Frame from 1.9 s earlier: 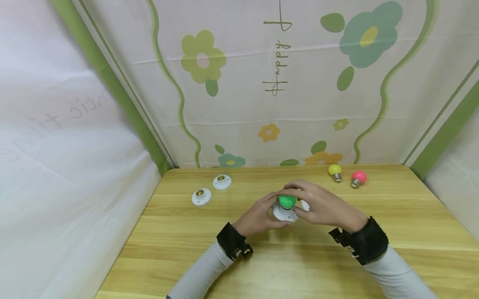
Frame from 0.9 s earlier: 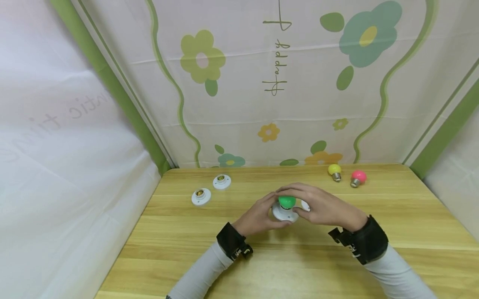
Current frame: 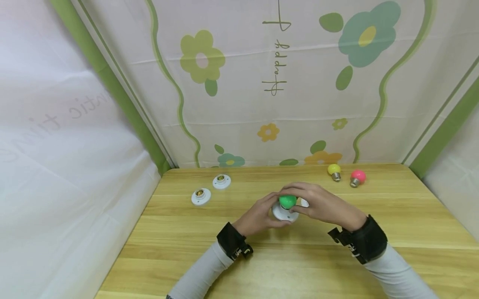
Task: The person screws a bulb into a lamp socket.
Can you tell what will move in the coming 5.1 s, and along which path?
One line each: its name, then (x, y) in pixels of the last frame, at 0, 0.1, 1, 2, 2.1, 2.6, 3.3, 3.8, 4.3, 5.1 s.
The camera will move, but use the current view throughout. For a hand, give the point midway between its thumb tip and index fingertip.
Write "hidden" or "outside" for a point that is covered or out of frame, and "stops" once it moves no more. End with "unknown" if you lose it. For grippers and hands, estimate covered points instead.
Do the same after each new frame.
left hand: (291, 211) (291, 210) (294, 211) (292, 207) (292, 207) (290, 204) (282, 203) (279, 201) (277, 201) (270, 198)
right hand: (286, 204) (285, 204) (286, 204) (286, 200) (286, 199) (287, 199) (287, 200) (284, 201) (284, 200) (292, 194)

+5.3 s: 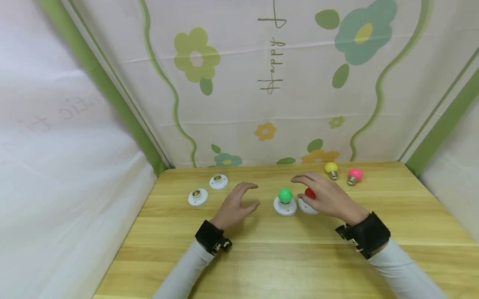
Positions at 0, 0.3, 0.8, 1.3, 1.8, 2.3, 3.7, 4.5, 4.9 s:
left hand: (259, 196) (244, 194) (223, 189) (209, 188) (202, 190) (200, 192) (203, 198) (206, 197) (208, 197)
right hand: (297, 191) (309, 186) (330, 181) (347, 177) (354, 174) stops

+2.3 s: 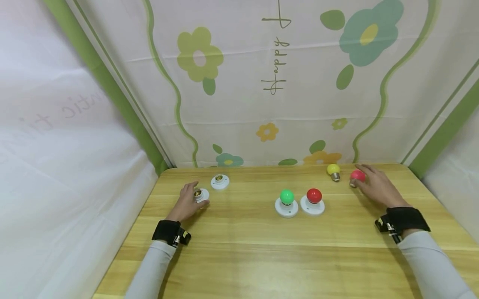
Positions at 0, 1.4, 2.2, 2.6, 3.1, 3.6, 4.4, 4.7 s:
white lamp socket: (201, 195) (203, 196) (206, 195) (208, 194) (213, 193) (219, 191) (231, 188) (235, 187)
pink light bulb: (358, 177) (357, 177) (358, 177) (357, 174) (353, 172) (349, 172) (340, 171) (337, 170)
left hand: (201, 192) (204, 198) (207, 198) (210, 197) (215, 195) (221, 192) (235, 190) (238, 189)
right hand: (357, 173) (355, 176) (357, 175) (354, 173) (353, 172) (349, 172) (337, 171) (334, 171)

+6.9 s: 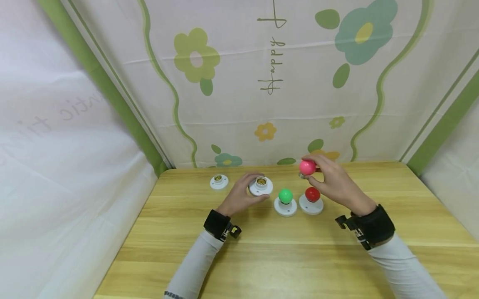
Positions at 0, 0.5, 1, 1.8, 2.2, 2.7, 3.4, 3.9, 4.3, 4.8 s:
white lamp socket: (260, 186) (266, 187) (271, 187) (277, 190) (278, 193) stops
pink light bulb: (307, 168) (302, 168) (295, 170) (284, 172) (280, 176) (280, 178) stops
left hand: (267, 188) (273, 189) (278, 189) (286, 191) stops
right hand: (306, 170) (300, 172) (292, 173) (282, 175) (279, 178) (278, 180) stops

